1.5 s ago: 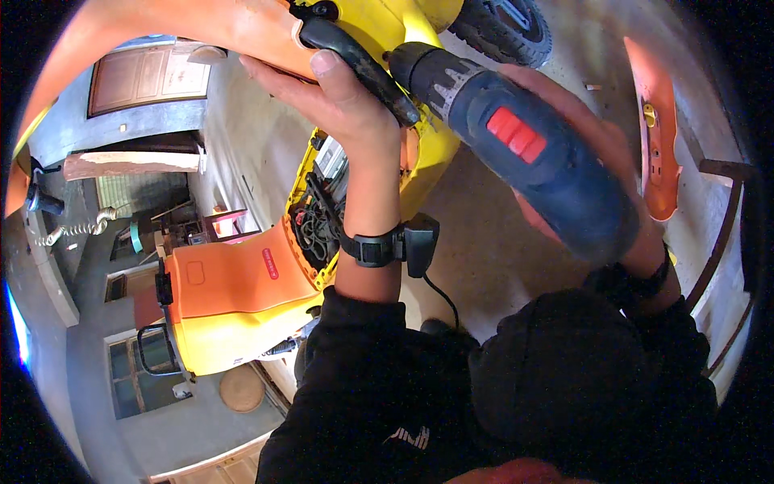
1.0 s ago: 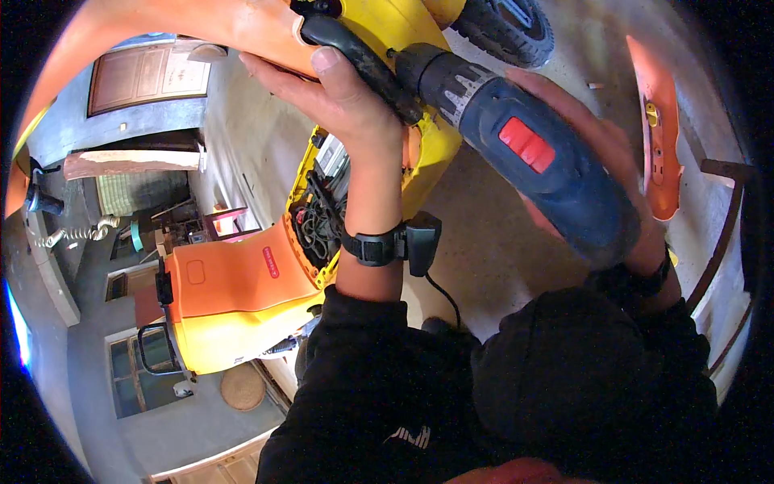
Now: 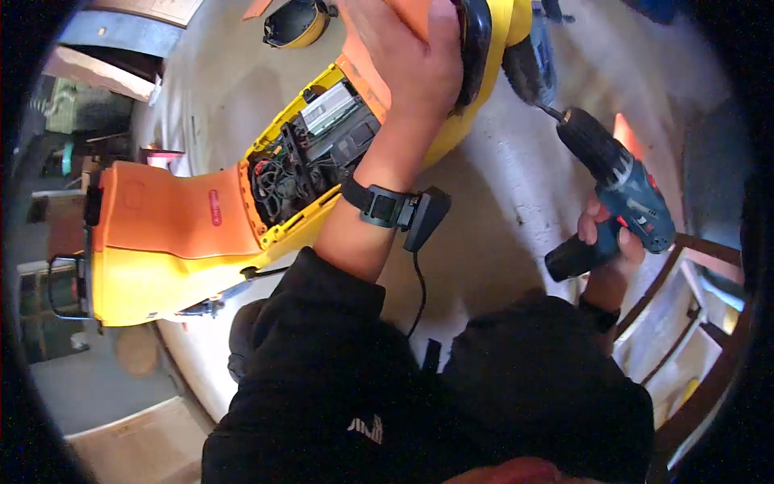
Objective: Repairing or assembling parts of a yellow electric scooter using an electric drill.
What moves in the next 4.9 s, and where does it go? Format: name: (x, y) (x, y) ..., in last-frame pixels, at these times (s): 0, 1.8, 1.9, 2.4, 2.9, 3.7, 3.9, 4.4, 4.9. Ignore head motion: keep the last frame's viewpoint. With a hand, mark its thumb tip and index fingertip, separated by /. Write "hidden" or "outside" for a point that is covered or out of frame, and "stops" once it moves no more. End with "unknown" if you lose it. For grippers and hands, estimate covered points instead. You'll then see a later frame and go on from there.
blue cordless drill: (626, 194) outside hidden (58, 300) hidden hidden hidden hidden hidden
left hand: (458, 11)/outside (228, 437)/(256, 425) (236, 456)/(265, 452) outside (130, 454)/(136, 461) (96, 292)/(99, 293) (86, 253)/(90, 253) (113, 195)/(117, 198) (190, 145)/(191, 145)

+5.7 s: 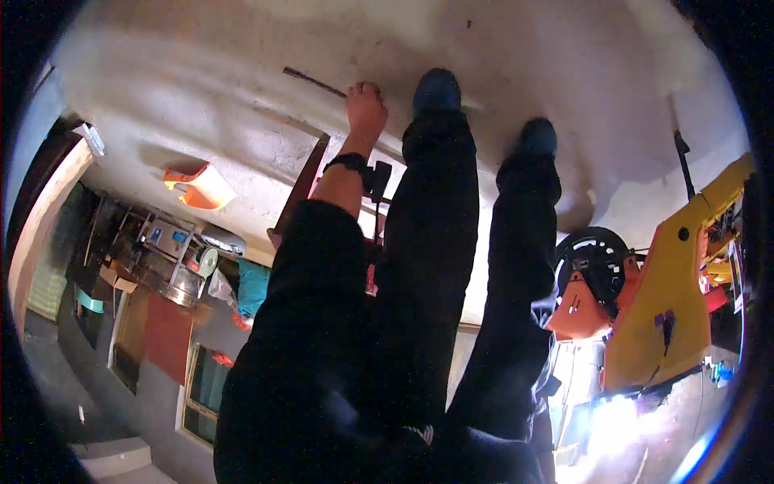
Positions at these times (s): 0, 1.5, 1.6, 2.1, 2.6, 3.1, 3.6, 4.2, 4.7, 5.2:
blue cordless drill: hidden outside outside outside (547, 470) (561, 469) (597, 472) (648, 463) hidden hidden
left hand: (383, 95)/(375, 86) outside outside outside (573, 483)/(573, 483) outside outside unknown
right hand: (511, 370)/(508, 368) outside outside outside/(542, 483) (536, 474)/(541, 471) (549, 474)/(557, 466) (588, 475)/(599, 471) (639, 466)/(642, 463) unknown

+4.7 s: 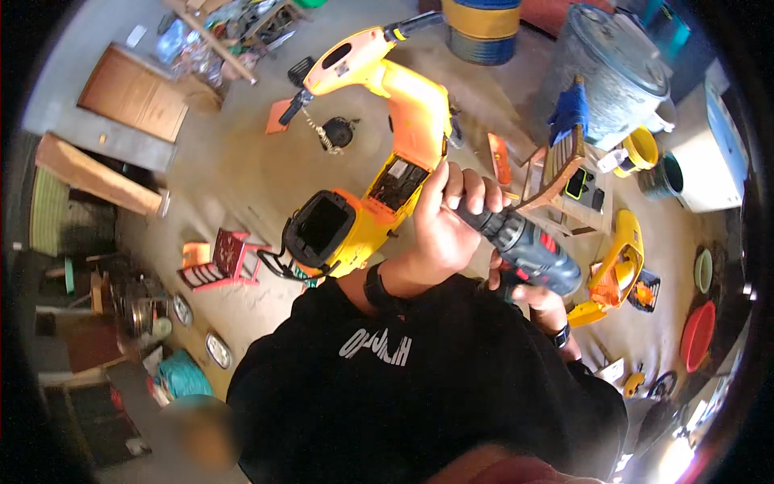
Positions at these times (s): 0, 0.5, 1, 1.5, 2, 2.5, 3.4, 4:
blue cordless drill: (532, 250) (550, 274) (540, 261) (531, 254) (535, 258) (539, 264) (528, 258) (502, 188)
left hand: (438, 163)/(453, 199) (494, 126)/(539, 168) (469, 105)/(514, 151) (466, 99)/(502, 141) (483, 102)/(508, 144) (495, 134)/(529, 161) (483, 181)/(507, 194) (433, 171)/(424, 170)
right hand: (514, 296)/(496, 257) (511, 276)/(521, 263) (494, 263)/(504, 247) (500, 243)/(512, 232) (501, 251)/(518, 228) (526, 267)/(524, 244) (513, 271)/(519, 241) (492, 196)/(493, 191)

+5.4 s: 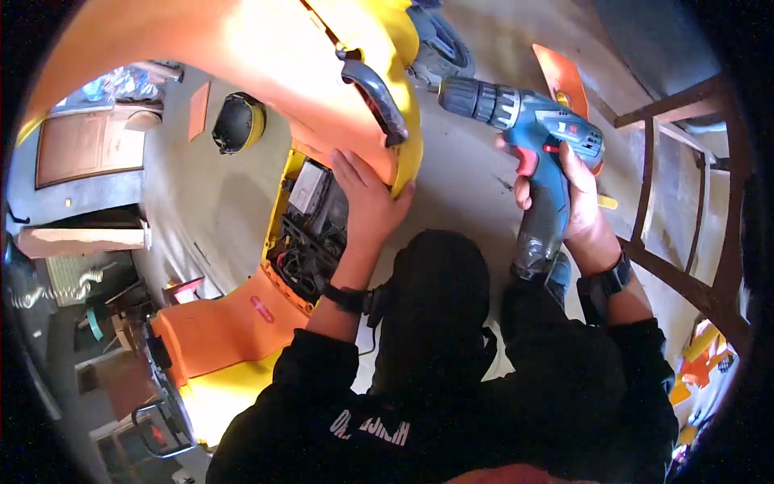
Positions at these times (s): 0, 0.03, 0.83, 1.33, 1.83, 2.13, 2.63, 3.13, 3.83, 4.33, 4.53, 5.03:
blue cordless drill: (541, 127) (537, 129) (667, 126) (524, 126) (506, 114) (503, 117) (509, 127) (515, 122) (496, 107) (510, 108) (510, 107) (519, 121)
short metal screwdriver bit: (429, 90) (424, 95) (415, 95) (407, 94) (405, 100) (411, 98) hidden hidden hidden hidden hidden hidden
left hand: (406, 186)/(345, 154) (406, 185)/(346, 155) (405, 185)/(342, 154) (394, 167)/(321, 137) (393, 102)/(307, 98) (383, 104)/(315, 98) (384, 101)/(319, 97) (377, 106)/(322, 98) (378, 104)/(321, 106) stops
right hand: (566, 140)/(517, 141) (564, 135)/(513, 142) (679, 136)/(645, 102) (515, 167)/(497, 141) (495, 148)/(478, 123) (496, 146)/(474, 129) (492, 159)/(481, 130) (502, 155)/(493, 93) (489, 146)/(475, 131) (514, 145)/(477, 99) (505, 137)/(484, 94) (517, 154)/(490, 116)

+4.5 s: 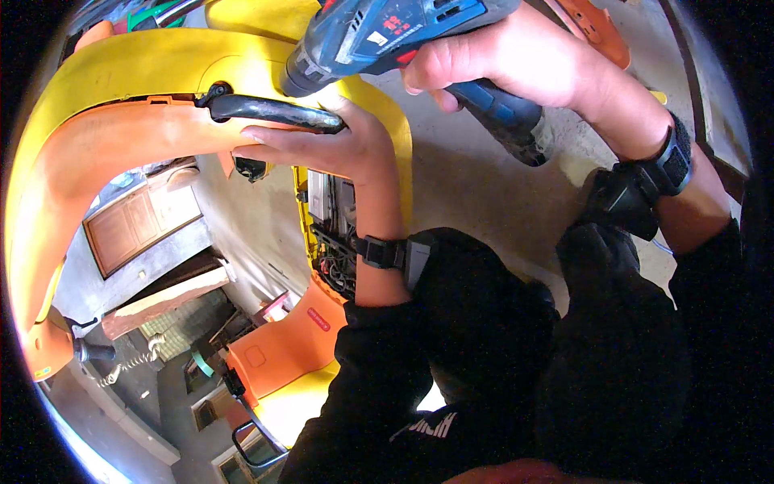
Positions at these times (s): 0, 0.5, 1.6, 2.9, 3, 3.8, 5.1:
blue cordless drill: (399, 27) (418, 40) (526, 69) (519, 71) (519, 72) (519, 81) (531, 99)
short metal screwdriver bit: hidden hidden hidden (418, 73) (418, 72) (427, 91) (445, 105)
left hand: (320, 98)/(246, 133) (321, 96)/(253, 136) (381, 80)/(312, 101) (347, 127)/(308, 122) (347, 125)/(316, 117) (346, 95)/(339, 99) (349, 91)/(334, 105)
right hand: (413, 71)/(358, 33) (439, 86)/(377, 55) (555, 87)/(538, 70) (540, 100)/(512, 59) (539, 100)/(512, 62) (536, 114)/(512, 81) (541, 130)/(526, 106)

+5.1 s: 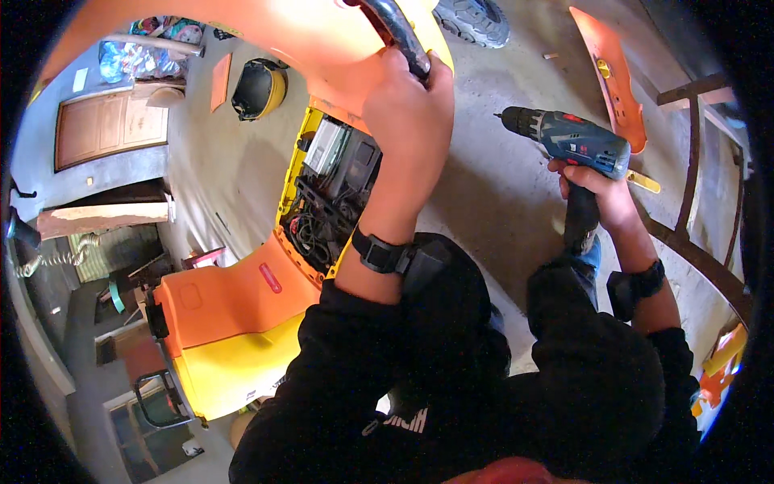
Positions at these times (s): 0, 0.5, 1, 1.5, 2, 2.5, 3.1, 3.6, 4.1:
blue cordless drill: (576, 140) (578, 127) (568, 139) (565, 154) stops
left hand: (436, 59)/(414, 64) (432, 57)/(404, 63) (429, 57)/(413, 73) (434, 58)/(413, 61) (446, 70)/(416, 52) (451, 62)/(340, 62) (452, 63)/(339, 67) (463, 65)/(345, 65) (465, 60)/(346, 60)
right hand: (571, 168)/(561, 146) (579, 148)/(588, 98) (576, 164)/(569, 120) (499, 59)/(494, 28) outside outside outside outside (449, 32)/(427, 1)

